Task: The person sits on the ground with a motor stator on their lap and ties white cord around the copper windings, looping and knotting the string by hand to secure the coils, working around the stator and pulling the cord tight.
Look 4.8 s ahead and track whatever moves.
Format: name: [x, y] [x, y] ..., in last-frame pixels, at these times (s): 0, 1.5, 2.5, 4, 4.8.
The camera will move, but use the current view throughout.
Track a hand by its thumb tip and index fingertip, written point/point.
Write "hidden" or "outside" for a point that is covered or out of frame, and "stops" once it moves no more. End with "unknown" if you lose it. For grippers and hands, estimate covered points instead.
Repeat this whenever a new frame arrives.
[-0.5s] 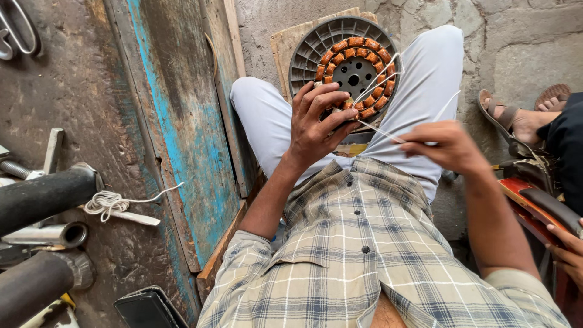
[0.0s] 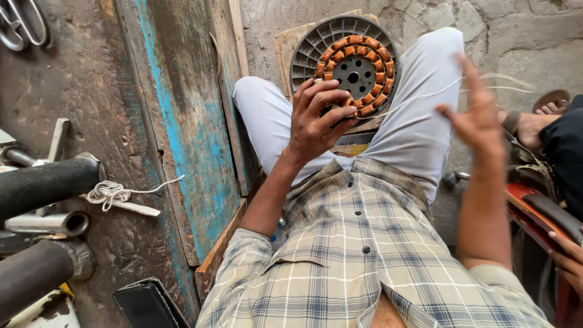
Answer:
long white cord: [428, 96] [345, 155] [374, 144] [286, 118] [352, 128]
left hand: [357, 122]/[354, 112] [349, 125]/[345, 111] [353, 176]/[344, 142] [216, 112]/[223, 108] [341, 168]/[337, 125]
right hand: [427, 111]/[461, 56] [335, 198]/[341, 183] [382, 158]/[389, 147] [405, 113]/[415, 107] [350, 156]/[355, 146]

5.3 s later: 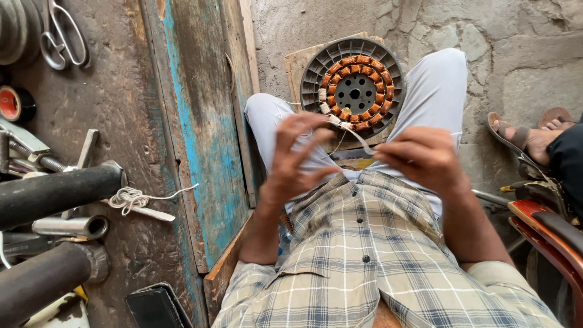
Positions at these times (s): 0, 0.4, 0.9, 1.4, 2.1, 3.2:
long white cord: [357, 138] [302, 129] [307, 138] [315, 137] [300, 129] [301, 126]
left hand: [340, 168]/[324, 131] [252, 125]/[251, 123] [241, 140]/[255, 143] [284, 138]/[291, 143] [247, 120]/[250, 115] [261, 121]/[245, 109]
right hand: [376, 158]/[382, 149] [402, 130]/[409, 125] [395, 139]/[398, 131] [390, 136]/[393, 130] [398, 135]/[402, 127] [401, 133]/[404, 126]

